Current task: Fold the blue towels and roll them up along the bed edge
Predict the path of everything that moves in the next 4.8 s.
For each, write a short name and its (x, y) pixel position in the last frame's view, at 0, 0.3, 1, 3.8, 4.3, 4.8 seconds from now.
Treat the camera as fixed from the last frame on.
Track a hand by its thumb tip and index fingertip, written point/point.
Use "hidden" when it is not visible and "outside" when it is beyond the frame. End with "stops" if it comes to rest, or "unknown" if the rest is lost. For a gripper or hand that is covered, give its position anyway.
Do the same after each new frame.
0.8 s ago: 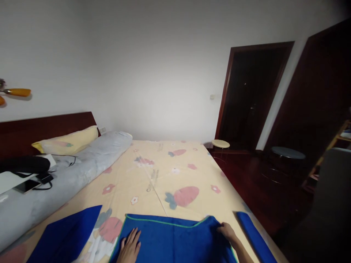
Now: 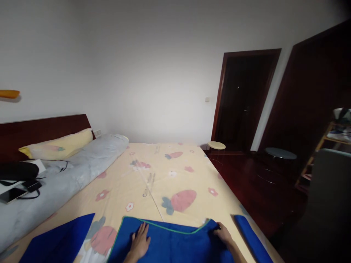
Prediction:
blue towel with green trim: (170, 247) (171, 246) (172, 244) (171, 256) (171, 256) outside
left hand: (147, 239)/(148, 225) (161, 241)/(163, 225) (162, 237)/(162, 222) (172, 217)/(169, 213) (175, 216)/(172, 212) (143, 192)/(142, 192)

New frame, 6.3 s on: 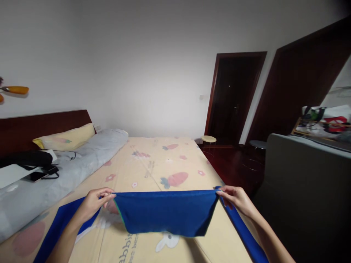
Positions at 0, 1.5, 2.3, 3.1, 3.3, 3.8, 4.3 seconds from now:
blue towel with green trim: (166, 212) (168, 225) (169, 230) (168, 229) stops
left hand: (116, 195)/(115, 196) (129, 260)/(129, 262) (162, 241)/(162, 227) (164, 242)/(166, 226) (160, 261)/(160, 238) (157, 236)/(160, 220) (142, 228)/(142, 215)
right hand: (216, 190)/(217, 196) (212, 258)/(210, 258) (168, 244)/(168, 228) (165, 252)/(165, 233) outside/(177, 240) (173, 243)/(173, 225) (191, 229)/(194, 215)

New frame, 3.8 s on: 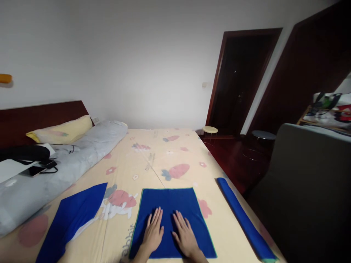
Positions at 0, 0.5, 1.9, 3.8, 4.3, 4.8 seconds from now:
blue towel with green trim: (171, 219) (170, 217) (170, 206) hidden hidden (171, 219)
left hand: (160, 227)/(162, 212) (144, 219)/(144, 207) (159, 203)/(159, 191) unknown
right hand: (175, 233)/(175, 216) (193, 219)/(196, 207) (172, 202)/(173, 192) unknown

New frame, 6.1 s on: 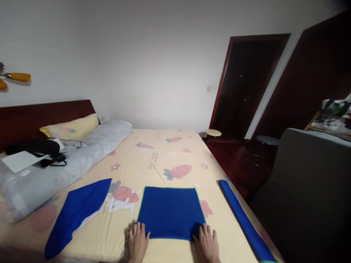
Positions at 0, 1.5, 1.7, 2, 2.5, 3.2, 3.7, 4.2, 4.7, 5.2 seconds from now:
blue towel with green trim: (171, 212) (172, 213) (171, 209) (171, 209) (171, 208) (171, 209) (171, 208) (171, 203) (171, 206) (170, 206)
left hand: (146, 232)/(144, 224) (134, 236)/(143, 229) (135, 223)/(138, 221) (135, 223)/(141, 217) (145, 223)/(147, 215) (145, 234)/(149, 220) (137, 229)/(146, 219) (138, 213)/(140, 215) (135, 215)/(139, 211) (167, 226)/(172, 212)
right hand: (194, 231)/(197, 230) (208, 238)/(201, 231) (209, 228)/(204, 227) (208, 228)/(202, 221) (195, 226)/(193, 221) (194, 241)/(193, 225) (200, 232)/(196, 223) (202, 215)/(200, 214) (205, 219)/(202, 213) (173, 225)/(170, 212)

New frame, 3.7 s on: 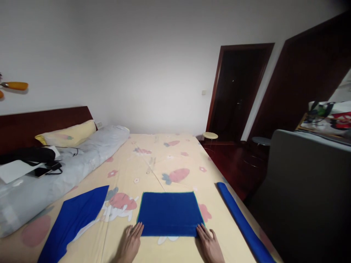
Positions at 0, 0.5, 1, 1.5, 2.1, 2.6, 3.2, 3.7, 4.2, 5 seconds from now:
left hand: (135, 238)/(145, 227) (137, 221)/(138, 222) (134, 223)/(137, 219) (166, 234)/(171, 218) (145, 232)/(149, 217) (147, 231)/(151, 218) (136, 237)/(144, 232) (135, 225)/(137, 221) (164, 236)/(168, 219) (136, 233)/(142, 224)
right hand: (200, 238)/(196, 228) (202, 220)/(199, 219) (204, 224)/(202, 218) (172, 232)/(169, 219) (190, 232)/(191, 217) (193, 232)/(189, 220) (203, 238)/(197, 233) (203, 226)/(203, 224) (172, 237)/(169, 221) (203, 228)/(200, 223)

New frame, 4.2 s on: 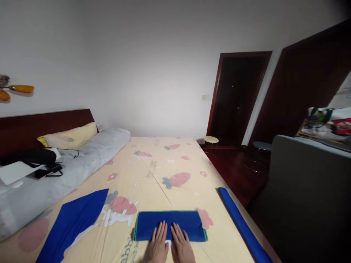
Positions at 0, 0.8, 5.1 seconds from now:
left hand: (164, 243)/(168, 225) (135, 240)/(142, 230) (150, 251)/(153, 243)
right hand: (173, 244)/(170, 228) (204, 235)/(201, 230) unknown

